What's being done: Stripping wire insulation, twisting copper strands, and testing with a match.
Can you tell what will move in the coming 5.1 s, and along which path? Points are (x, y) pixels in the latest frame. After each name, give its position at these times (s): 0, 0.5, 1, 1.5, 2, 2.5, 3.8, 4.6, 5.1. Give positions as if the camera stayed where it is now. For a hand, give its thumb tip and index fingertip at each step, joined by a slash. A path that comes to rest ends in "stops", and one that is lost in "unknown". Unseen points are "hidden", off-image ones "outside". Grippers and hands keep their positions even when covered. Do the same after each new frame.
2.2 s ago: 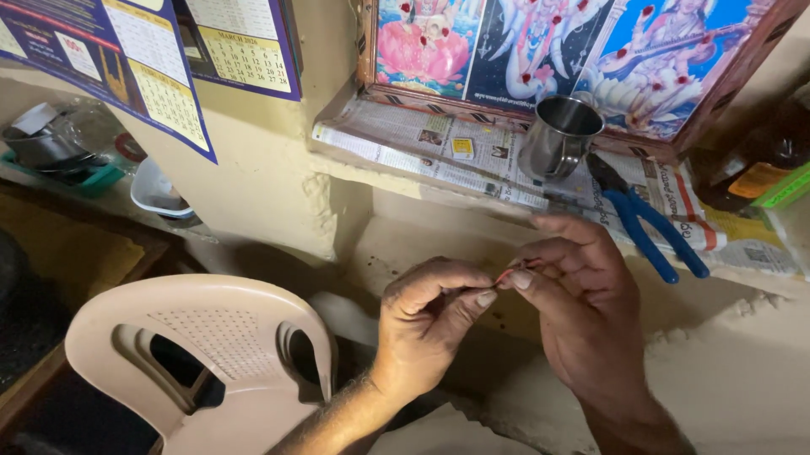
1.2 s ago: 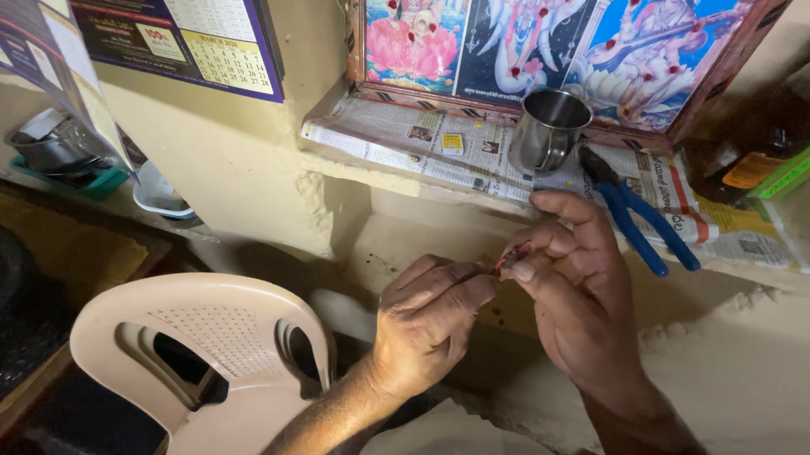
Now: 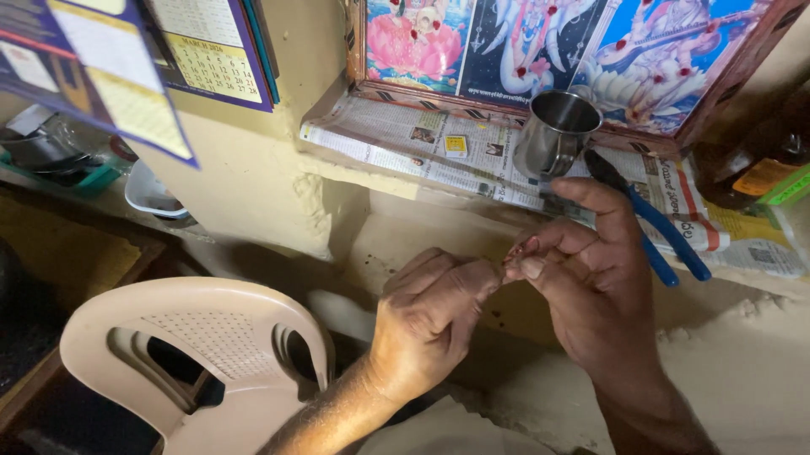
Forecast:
red insulated electrical wire: (506, 265) (505, 258) (511, 304) (500, 284) (503, 297) (501, 288) (463, 229) (493, 260) (489, 262)
left hand: (478, 291)/(492, 278) (476, 275)/(498, 262) (472, 319)/(487, 317) (485, 296)/(491, 291) (473, 303)/(485, 306) (477, 291)/(486, 294) (362, 247)/(377, 244) (469, 274)/(473, 262) (474, 278)/(485, 271)
right hand: (526, 261)/(560, 187) (525, 259)/(557, 190) (645, 200)/(678, 159) (526, 272)/(527, 224) (539, 262)/(532, 235) (535, 286)/(522, 242) (601, 281)/(584, 233) (525, 252)/(525, 209) (518, 249)/(521, 207)

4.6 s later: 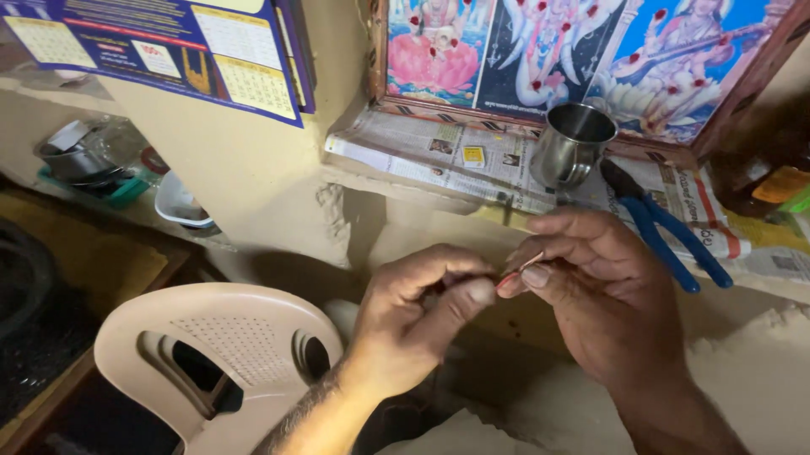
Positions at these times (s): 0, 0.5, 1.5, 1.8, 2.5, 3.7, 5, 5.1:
red insulated electrical wire: (506, 279) (503, 281) (500, 280) (504, 285) (494, 280) (493, 289) (489, 298) (484, 293)
left hand: (484, 293)/(487, 281) (489, 297)/(499, 290) (489, 295)/(495, 290) (491, 298)/(497, 296) (477, 293)/(486, 288) (477, 251)/(484, 251) (478, 264)/(480, 262) (468, 256)/(474, 262)
right hand: (538, 271)/(537, 229) (531, 268)/(533, 227) (534, 274)/(534, 221) (530, 265)/(540, 212) (530, 264)/(541, 207) (535, 274)/(559, 231) (518, 283)/(538, 245) (515, 286)/(540, 250)

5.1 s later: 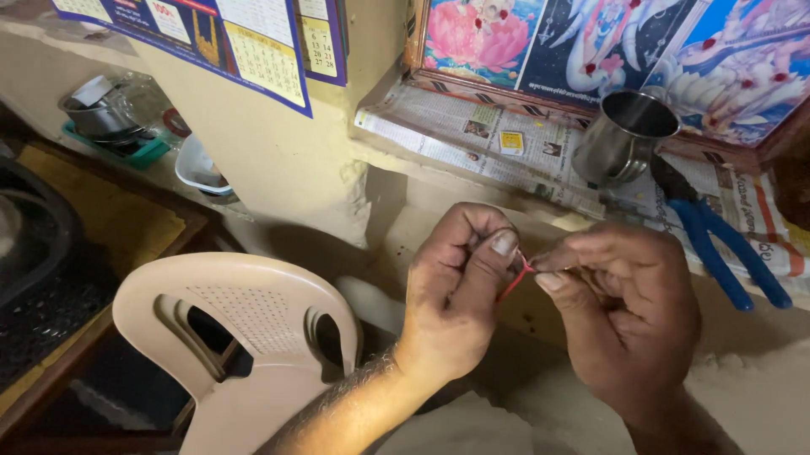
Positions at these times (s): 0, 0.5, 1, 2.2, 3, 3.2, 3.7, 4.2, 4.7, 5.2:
red insulated electrical wire: (518, 279) (521, 311) (521, 283) (539, 223) (531, 217) (485, 288) (426, 382) (396, 428) (396, 428) (448, 366)
left hand: (505, 239)/(511, 246) (440, 190)/(454, 197) (507, 266)/(514, 274) (541, 237)/(540, 229) (514, 234)/(521, 221) (433, 247)/(432, 239) (402, 395)/(401, 393) outside/(406, 454) outside (439, 385)/(432, 371)
right hand: (551, 275)/(585, 239) (560, 303)/(584, 282) (544, 300)/(579, 266) (577, 241)/(587, 202) (532, 241)/(573, 183) (510, 293)/(520, 262) (455, 417)/(457, 402) (456, 424)/(455, 415) (456, 434)/(453, 432) (455, 412)/(448, 408)

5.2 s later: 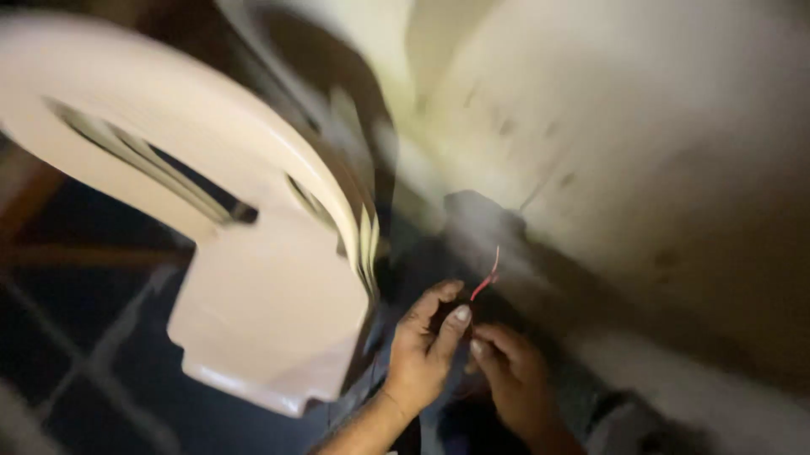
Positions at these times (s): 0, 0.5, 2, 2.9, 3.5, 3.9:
red insulated electrical wire: (481, 288) (655, 171) hidden (742, 343) (722, 224) (722, 293)

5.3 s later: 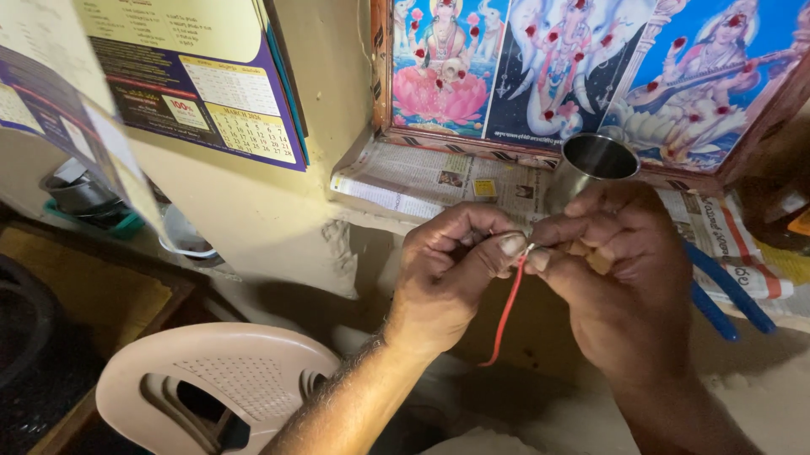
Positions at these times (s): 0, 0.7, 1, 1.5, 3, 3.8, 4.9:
red insulated electrical wire: (515, 286) (523, 284) (523, 292) (510, 286) (522, 357) (534, 269) (527, 311)
left hand: (514, 241)/(517, 240) (519, 244)/(502, 222) (532, 256)/(541, 276) (521, 238)/(529, 259) (525, 307)/(519, 342) (529, 298)/(536, 283) (503, 290)/(513, 275)
right hand: (545, 256)/(575, 207) (561, 249)/(582, 225) (573, 252)/(570, 215) (554, 255)/(561, 212) (583, 336)/(629, 293) (588, 288)/(584, 249) (585, 300)/(579, 256)

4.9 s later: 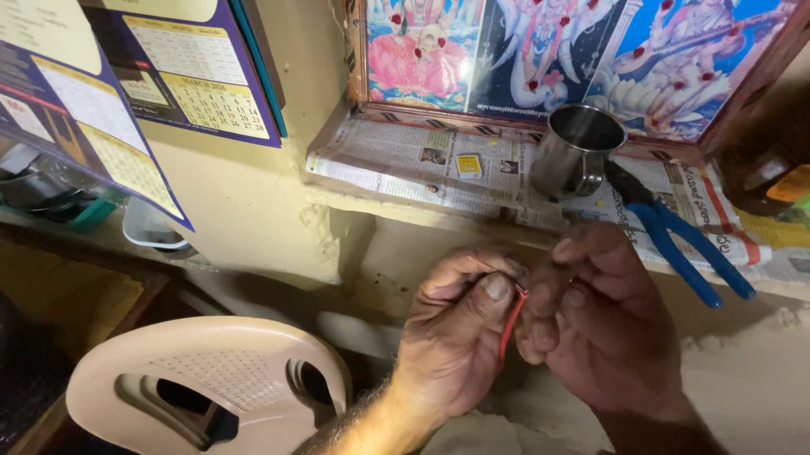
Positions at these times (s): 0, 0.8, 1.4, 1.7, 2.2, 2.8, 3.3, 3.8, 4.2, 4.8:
red insulated electrical wire: (516, 310) (537, 410) (533, 341) (530, 312) (526, 286) (532, 275) (521, 277) (517, 279) (472, 358) (496, 280)
left hand: (492, 288)/(501, 273) (505, 386)/(515, 380) (449, 297)/(468, 257) (515, 324)/(536, 314) (506, 303)/(515, 295) (510, 292)/(519, 276) (500, 290)/(507, 288) (496, 293)/(497, 266) (500, 286)/(493, 275) (478, 270)/(476, 275)
right hand: (574, 295)/(567, 250) (646, 368)/(628, 386) (644, 334)/(657, 289) (631, 302)/(635, 264) (607, 301)/(595, 263) (581, 270)/(579, 236) (579, 251)/(563, 228) (553, 254)/(552, 215) (515, 283)/(525, 230) (521, 279)/(529, 241)

